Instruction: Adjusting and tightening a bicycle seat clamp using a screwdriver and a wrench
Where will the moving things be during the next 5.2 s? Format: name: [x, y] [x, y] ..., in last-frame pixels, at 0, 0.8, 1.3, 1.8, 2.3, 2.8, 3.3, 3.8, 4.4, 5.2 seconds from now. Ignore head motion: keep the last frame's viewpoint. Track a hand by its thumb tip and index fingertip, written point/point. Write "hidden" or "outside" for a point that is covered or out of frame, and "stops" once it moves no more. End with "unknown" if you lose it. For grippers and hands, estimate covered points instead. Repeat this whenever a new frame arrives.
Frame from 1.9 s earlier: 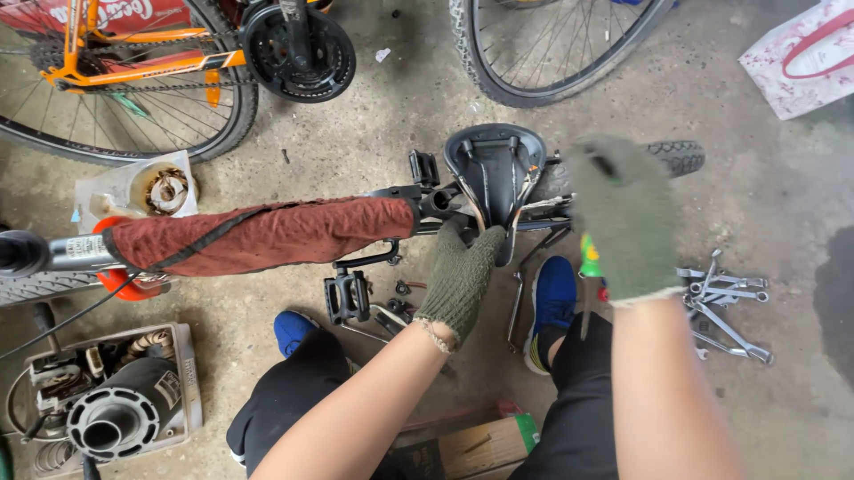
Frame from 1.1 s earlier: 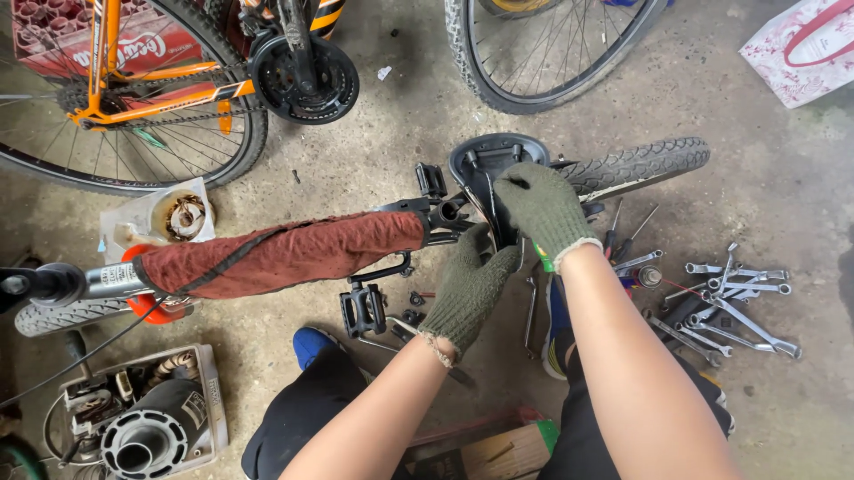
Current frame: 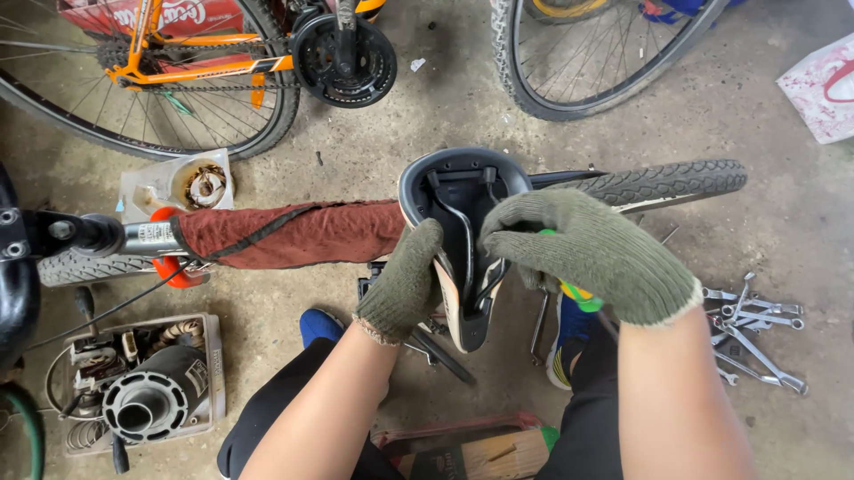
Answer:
black bicycle saddle: [467, 233] [469, 260] [472, 257] [470, 255] [460, 246] [459, 244] [464, 245] [464, 242] stops
green and yellow screwdriver: [580, 293] [530, 207] [529, 209] [524, 210] [521, 208] [524, 206] [524, 207] [522, 211] [515, 217] [528, 206]
left hand: [436, 232]/[460, 197] [436, 242]/[473, 229] [450, 258]/[475, 222] [448, 261]/[467, 219] [472, 273]/[464, 177] [470, 271]/[462, 176] [464, 263]/[466, 199] [462, 262]/[465, 204] [477, 262]/[465, 172] [463, 258]/[467, 194]
right hand: [500, 255]/[488, 255] [482, 195]/[482, 165] [478, 203]/[479, 177] [475, 201]/[476, 178] [477, 198]/[484, 177] [472, 191]/[488, 164] [479, 189]/[481, 165] [478, 189]/[480, 166] [476, 198]/[480, 180] [483, 185]/[490, 165]

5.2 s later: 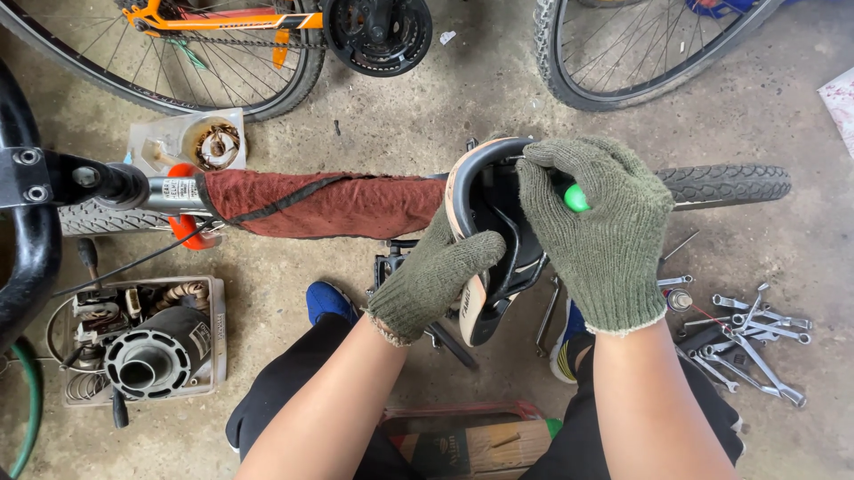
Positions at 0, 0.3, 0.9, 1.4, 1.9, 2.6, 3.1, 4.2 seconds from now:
black bicycle saddle: [494, 227] [495, 227] [495, 230] [496, 229] [499, 231] [503, 231] [499, 232] [471, 204]
green and yellow screwdriver: [576, 199] [575, 201] [563, 206] [560, 207] [559, 207] [564, 206] [569, 206] [661, 179]
left hand: [496, 248]/[499, 180] [495, 251]/[497, 183] [500, 252]/[499, 167] [476, 235]/[491, 169] [482, 235]/[491, 170] [486, 235]/[494, 168] [481, 228]/[495, 175] [431, 171]/[461, 164]
right hand: [527, 172]/[540, 150] [526, 177]/[537, 151] [521, 181]/[531, 155] [519, 186]/[526, 161] [518, 187]/[525, 165] [520, 189]/[529, 168] [523, 180]/[535, 150] [766, 137]/[781, 120]

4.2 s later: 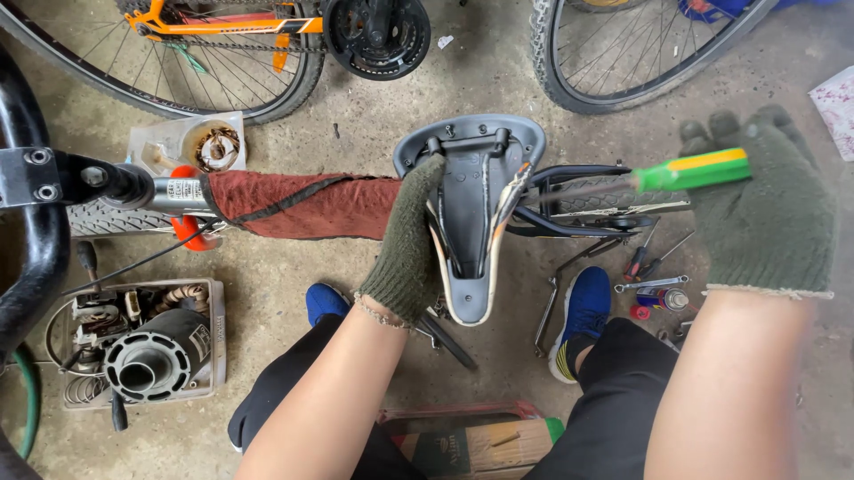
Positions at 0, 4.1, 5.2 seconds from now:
black bicycle saddle: [471, 203] [521, 237] [524, 234]
green and yellow screwdriver: [657, 177] [697, 165] [691, 181]
left hand: [431, 170]/[460, 164] [506, 237]/[499, 192] [514, 235]/[504, 191]
right hand: [757, 135]/[772, 119] [755, 156]/[850, 123] [638, 153]/[714, 171]

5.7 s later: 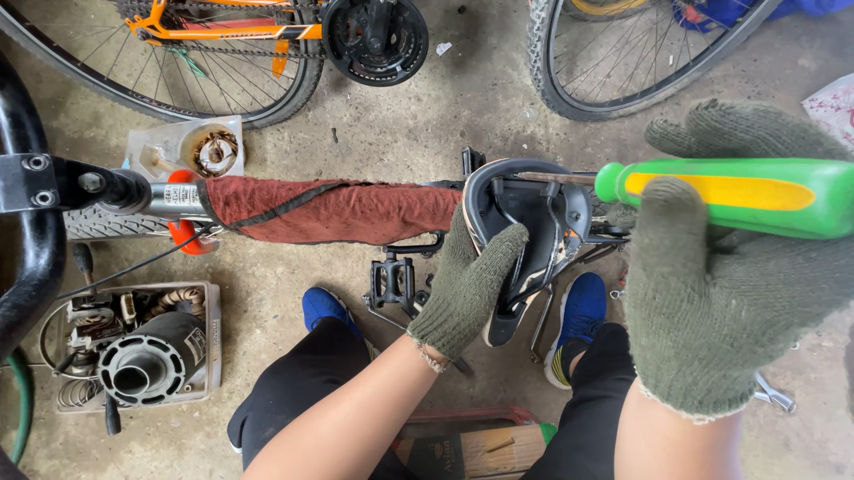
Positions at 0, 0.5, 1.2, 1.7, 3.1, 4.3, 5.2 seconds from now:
green and yellow screwdriver: [687, 188] [690, 180] [673, 169] [671, 179] [666, 170] [664, 167] [663, 180]
right hand: [664, 165]/[715, 122] [710, 177]/[737, 151] [688, 180]/[751, 140] [691, 191]/[757, 153] [716, 178]/[777, 105] [706, 195]/[793, 114] [684, 187]/[772, 130]

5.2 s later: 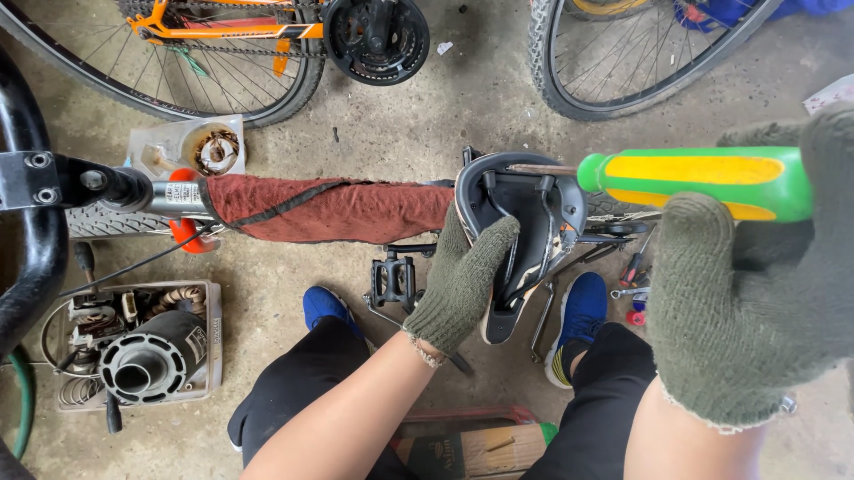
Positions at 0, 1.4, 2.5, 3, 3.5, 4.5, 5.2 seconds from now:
green and yellow screwdriver: [664, 179] [670, 158] [679, 154] [679, 158] stops
right hand: [686, 186]/[775, 129] [724, 169]/[764, 107] [737, 170]/[765, 115] [741, 176]/[781, 118] [741, 166]/[778, 102] [734, 185]/[788, 113] [711, 167]/[753, 133]

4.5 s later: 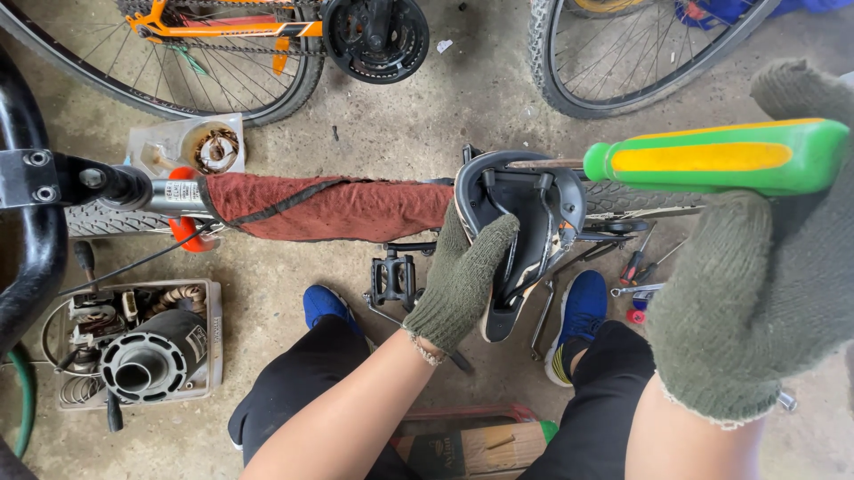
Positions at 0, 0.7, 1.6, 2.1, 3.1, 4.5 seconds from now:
right hand: [733, 181]/[788, 109] [711, 164]/[753, 129] [754, 170]/[797, 100] [755, 171]/[802, 108] [797, 182]/[790, 153] [778, 159]/[798, 112]

